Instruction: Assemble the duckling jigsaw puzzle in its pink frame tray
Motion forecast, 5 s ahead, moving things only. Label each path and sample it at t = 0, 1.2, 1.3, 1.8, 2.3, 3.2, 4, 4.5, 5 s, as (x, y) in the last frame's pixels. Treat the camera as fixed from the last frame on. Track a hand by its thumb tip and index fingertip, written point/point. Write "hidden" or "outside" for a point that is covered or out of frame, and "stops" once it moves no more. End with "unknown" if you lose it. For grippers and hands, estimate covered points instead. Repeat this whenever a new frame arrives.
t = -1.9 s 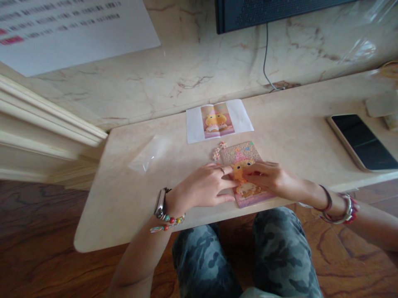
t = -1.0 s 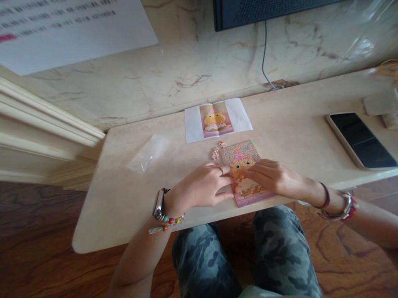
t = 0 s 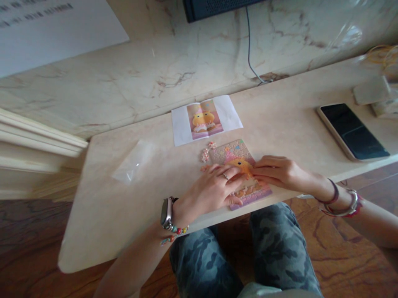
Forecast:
orange-pink jigsaw piece: hidden (205, 168) (206, 167) (238, 179) (231, 178) (238, 175) hidden hidden hidden
orange jigsaw piece: hidden (202, 186) (202, 186) hidden hidden hidden (204, 187) (248, 172) (239, 177)
left hand: (240, 203)/(248, 180) (187, 169)/(186, 170) (187, 169)/(187, 171) (215, 188)/(217, 186) (222, 201)/(224, 192) (224, 193)/(225, 189) (190, 186)/(192, 185) (220, 184)/(222, 182) (231, 192)/(234, 189)
right hand: (260, 178)/(253, 177) (208, 171)/(208, 170) (207, 171)/(208, 171) (241, 182)/(239, 182) (239, 190)/(233, 190) (247, 187)/(240, 185) (203, 191)/(203, 192) (250, 173)/(248, 175) (247, 174)/(243, 178)

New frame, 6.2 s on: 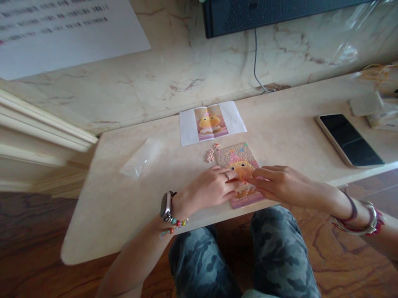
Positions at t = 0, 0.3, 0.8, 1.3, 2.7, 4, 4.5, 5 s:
pink and white jigsaw piece: (211, 152) (211, 152) (211, 152) (225, 158) (248, 183) (243, 181) (240, 184) (245, 181)
left hand: (238, 191)/(241, 186) (238, 192)/(241, 188) (202, 160)/(202, 164) (204, 160)/(204, 162) (239, 199)/(239, 193) (237, 199)/(237, 193) (239, 208)/(245, 198) (240, 210)/(246, 197)
right hand: (257, 187)/(247, 182) (257, 191)/(243, 186) (216, 154)/(212, 156) (226, 161)/(226, 161) (257, 190)/(251, 192) (252, 185)/(243, 187) (250, 190)/(242, 194) (253, 182)/(250, 182)

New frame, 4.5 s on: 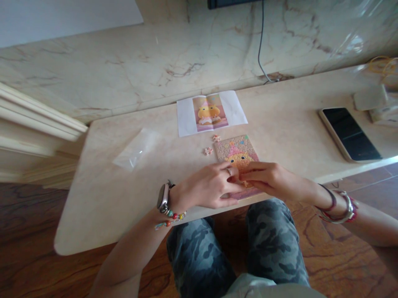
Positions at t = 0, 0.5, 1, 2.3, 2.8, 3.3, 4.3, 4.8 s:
pink and brown patterned jigsaw piece: (216, 138) (216, 138) (216, 138) (216, 138) (216, 138) (215, 135) (251, 172) (250, 171)
left hand: (238, 201)/(244, 192) (239, 203)/(245, 191) (239, 201)/(244, 188) (241, 192)/(241, 186) (237, 190)/(239, 181) (197, 150)/(197, 152) (229, 179)/(234, 151) (229, 179)/(234, 151)
right hand: (249, 184)/(241, 187) (253, 175)/(250, 176) (251, 175)/(247, 178) (261, 186)/(249, 186) (262, 166)/(248, 167) (218, 138)/(216, 139) (255, 173)/(252, 177) (254, 172)/(252, 177)

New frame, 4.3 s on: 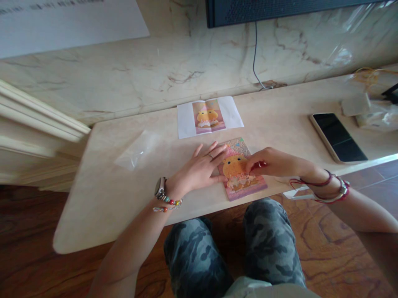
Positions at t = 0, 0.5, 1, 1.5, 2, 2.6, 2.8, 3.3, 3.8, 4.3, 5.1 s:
pale pink jigsaw piece: (206, 150) (206, 150) (206, 150) (206, 150) (206, 150) (203, 155) (232, 163) (227, 176) (223, 180) (228, 184) (234, 187)
right hand: (250, 173)/(248, 177) (250, 172)/(248, 177) (258, 183)/(248, 181) (258, 185)/(247, 180) (226, 140)/(222, 142) (215, 152)/(211, 153) (238, 163)/(237, 165) (238, 172)/(230, 180) (235, 180)/(229, 184) (238, 184)/(229, 186) (242, 197)/(233, 191)

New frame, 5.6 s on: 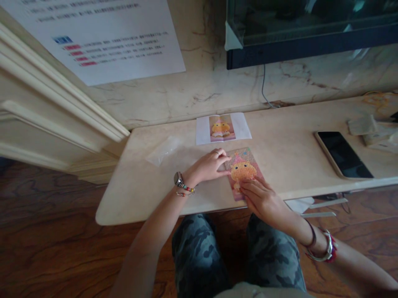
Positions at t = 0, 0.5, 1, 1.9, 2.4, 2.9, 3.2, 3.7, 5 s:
left hand: (230, 173)/(232, 160) (230, 175)/(232, 161) (226, 162)/(214, 140) (220, 160)/(220, 151) (222, 161)/(223, 151) (221, 164)/(220, 151) (221, 163)/(220, 151) (218, 163)/(216, 149) unknown
right hand: (249, 196)/(238, 191) (253, 193)/(240, 187) (247, 167)/(239, 145) (249, 164)/(239, 152) (250, 162)/(242, 146) (252, 163)/(243, 146) (253, 164)/(244, 147) (256, 161)/(246, 146) (259, 155)/(253, 144)

